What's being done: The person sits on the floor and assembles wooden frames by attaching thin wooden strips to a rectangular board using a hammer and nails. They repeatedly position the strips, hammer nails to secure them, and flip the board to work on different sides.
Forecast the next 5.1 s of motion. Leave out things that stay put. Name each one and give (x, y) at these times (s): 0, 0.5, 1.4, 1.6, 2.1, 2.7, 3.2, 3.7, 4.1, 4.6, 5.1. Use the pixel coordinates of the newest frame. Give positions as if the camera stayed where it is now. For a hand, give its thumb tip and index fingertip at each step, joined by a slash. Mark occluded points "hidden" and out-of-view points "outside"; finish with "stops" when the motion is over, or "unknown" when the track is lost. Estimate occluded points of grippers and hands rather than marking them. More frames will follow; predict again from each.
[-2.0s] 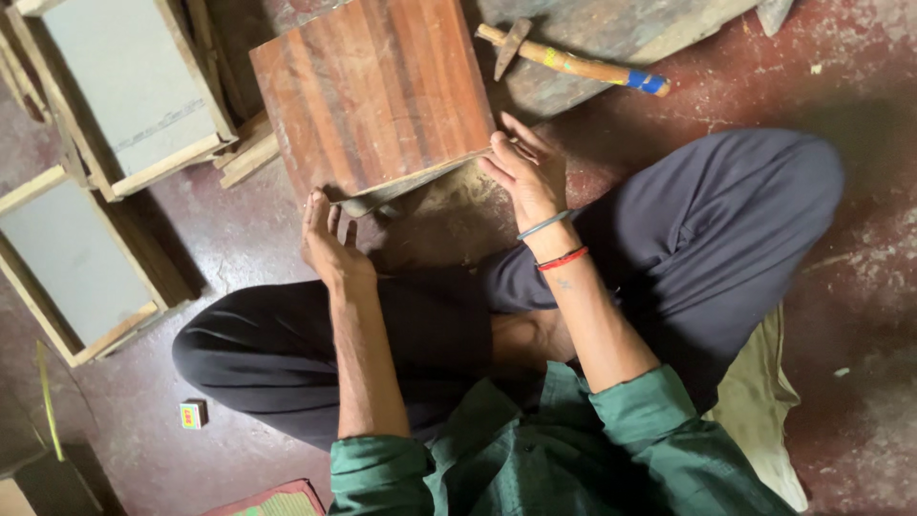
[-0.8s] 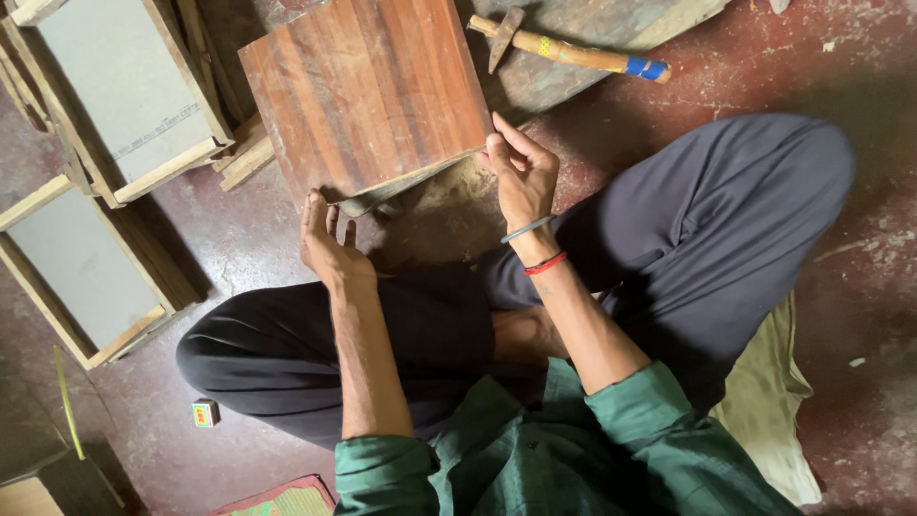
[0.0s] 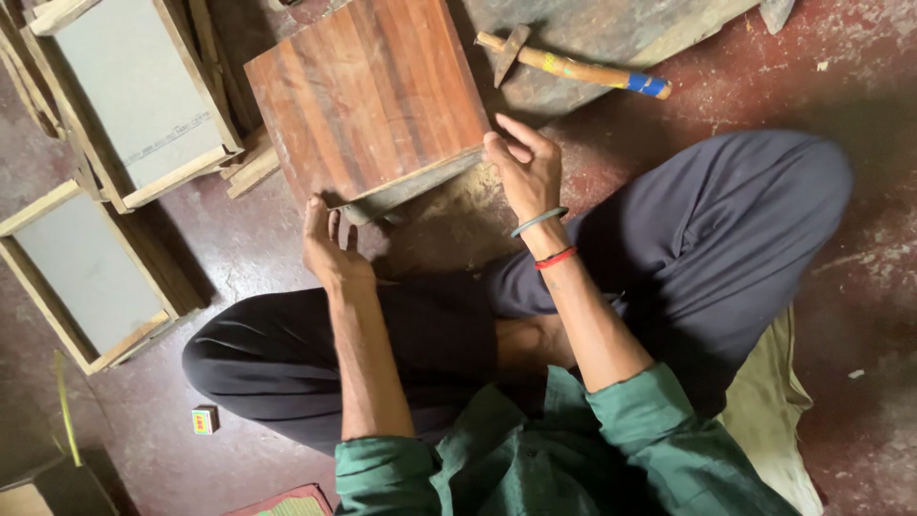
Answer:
left hand: (316, 205)/(311, 198) (308, 207)/(305, 199) (463, 140)/(463, 133) (464, 141)/(462, 134) (465, 140)/(464, 133) (487, 134)/(477, 126) stops
right hand: (485, 132)/(494, 108) (483, 136)/(484, 107) (497, 142)/(499, 118) (495, 142)/(500, 117) (499, 145)/(502, 122) (499, 144)/(500, 116) (503, 145)/(503, 123) (503, 145)/(501, 124) (502, 144)/(500, 124) (504, 143)/(510, 123) (491, 123)/(495, 119)

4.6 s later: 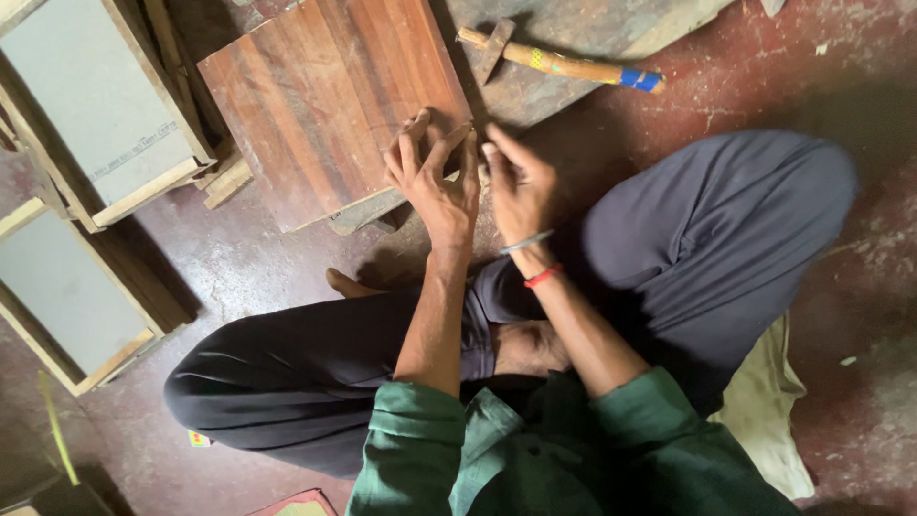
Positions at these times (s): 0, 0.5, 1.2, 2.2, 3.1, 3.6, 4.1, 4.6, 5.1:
reddish-brown wooden board: (335, 107) (334, 109) (338, 111) (332, 114) (331, 118) (339, 121) (340, 120) (340, 125) (340, 129)
hammer with blue-taped wooden handle: (556, 63) (556, 63) (556, 63) (556, 63) (540, 63) (521, 108) (527, 120) stops
right hand: (487, 148)/(492, 126) (473, 128)/(477, 124) (471, 121)/(475, 117) (477, 122)/(473, 114) (512, 73)/(515, 43) (487, 112)/(472, 80) (489, 118)/(470, 89) (491, 122)/(479, 100) (490, 127)/(469, 95)

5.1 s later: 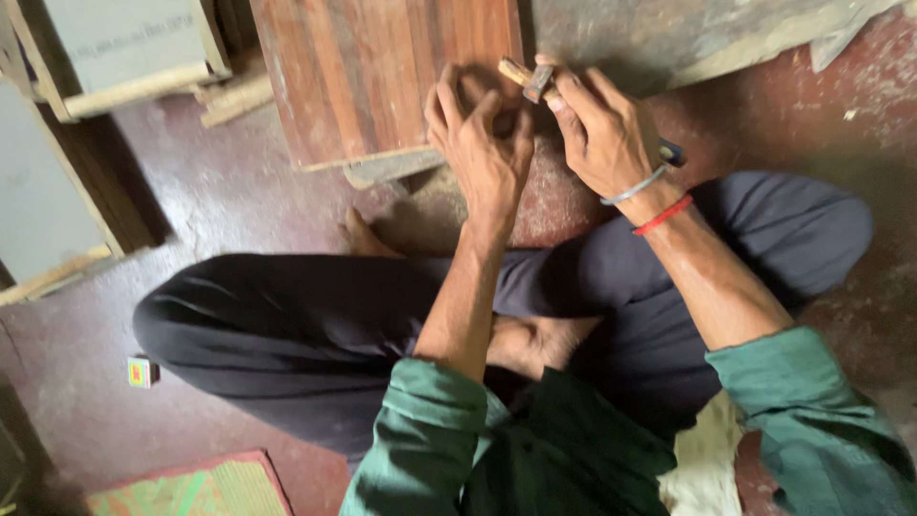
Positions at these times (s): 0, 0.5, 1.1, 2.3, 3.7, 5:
reddish-brown wooden board: (387, 64) (388, 60) (389, 68) (399, 70) (401, 84) (397, 85)
left hand: (526, 117)/(513, 112) (526, 114)/(511, 109) (523, 116)/(506, 105) (522, 131)/(492, 75) (528, 121)/(476, 81) (525, 124)/(475, 81)
right hand: (561, 102)/(550, 62) (557, 99)/(550, 82) (558, 100)/(549, 69) (556, 111)/(550, 67) (547, 110)/(538, 75) (549, 112)/(547, 98)

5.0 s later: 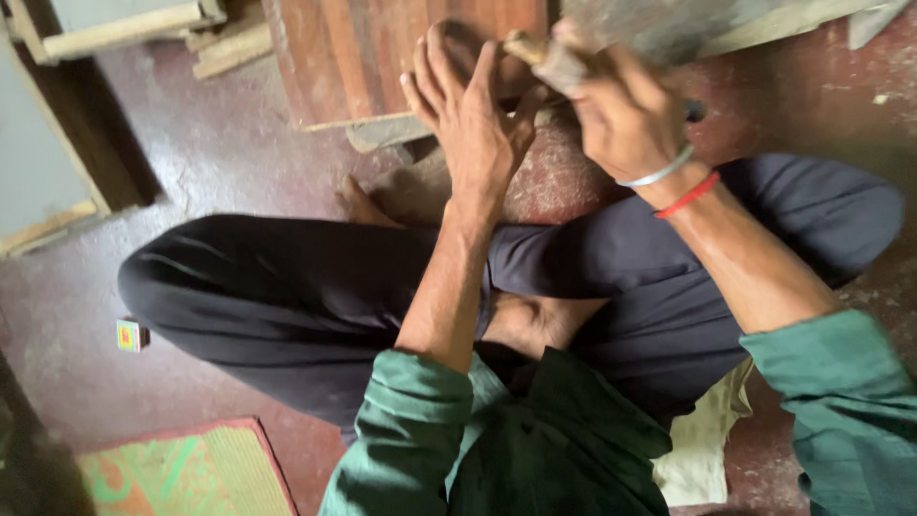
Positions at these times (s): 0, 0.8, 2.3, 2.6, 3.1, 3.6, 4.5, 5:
reddish-brown wooden board: (405, 50) (408, 45) (400, 42) (406, 38) (376, 24) (373, 23) outside (422, 8)
hammer with blue-taped wooden handle: (599, 79) (597, 78) (601, 82) (669, 63) (739, 74) (738, 46) stops
left hand: (540, 98)/(490, 49) (545, 91)/(490, 40) (546, 93)/(499, 48) (544, 98)/(502, 54) (311, 124)/(256, 118) (268, 127)/(273, 120) (432, 124)/(418, 61) (439, 116)/(427, 58)
right hand: (571, 85)/(569, 70) (576, 85)/(564, 48) (574, 80)/(558, 50) (647, 56)/(644, 27) (682, 46)/outside (532, 96)/(533, 82) (443, 149)/(434, 144) unknown

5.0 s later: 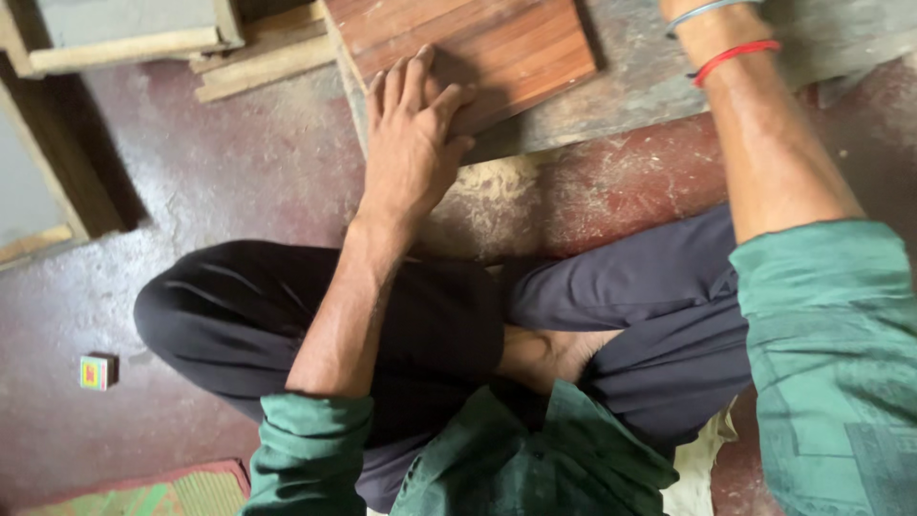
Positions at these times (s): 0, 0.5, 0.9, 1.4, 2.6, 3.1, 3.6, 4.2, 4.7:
reddish-brown wooden board: (466, 46) (472, 57) (483, 58) (483, 64) (483, 48) (480, 52) stops
hammer with blue-taped wooden handle: (754, 110) (754, 110) (754, 110) (754, 110) (700, 54) (548, 122) (563, 94) (552, 112) (558, 108)
left hand: (470, 147)/(468, 91) (472, 123)/(471, 97) (509, 102)/(500, 85) (513, 101)/(498, 89) (506, 105)/(494, 101) stops

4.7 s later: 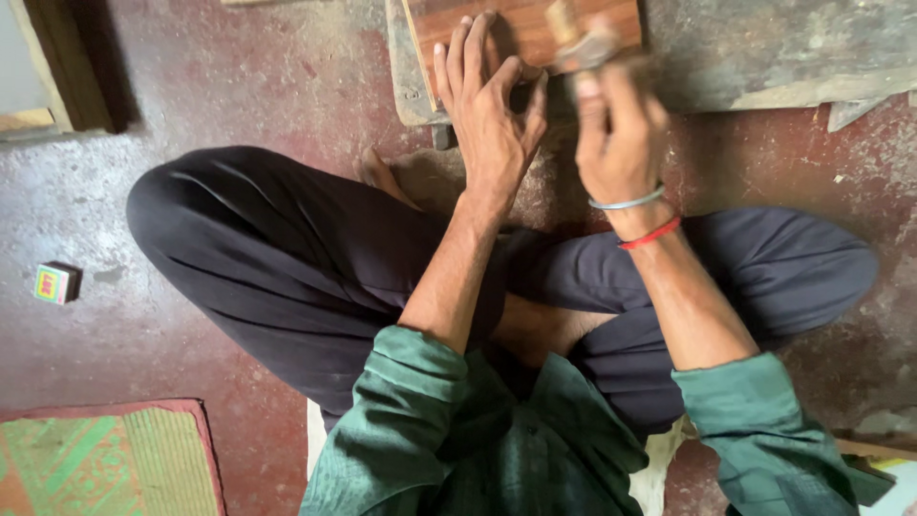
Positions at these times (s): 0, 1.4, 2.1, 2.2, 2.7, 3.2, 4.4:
hammer with blue-taped wooden handle: (600, 92) (578, 104) (591, 85) (621, 92) (601, 119) (616, 95) (639, 98)
left hand: (542, 80)/(525, 77) (537, 81)/(521, 73) (535, 79)/(517, 75) (529, 80)/(517, 75) (502, 92)/(504, 74) (508, 90)/(463, 8) (503, 84)/(456, 6)
right hand: (588, 80)/(594, 51) (585, 82)/(584, 55) (587, 77)/(585, 43) (601, 86)/(606, 52) (593, 114)/(603, 116) (597, 106)/(607, 100) (606, 103)/(607, 111)

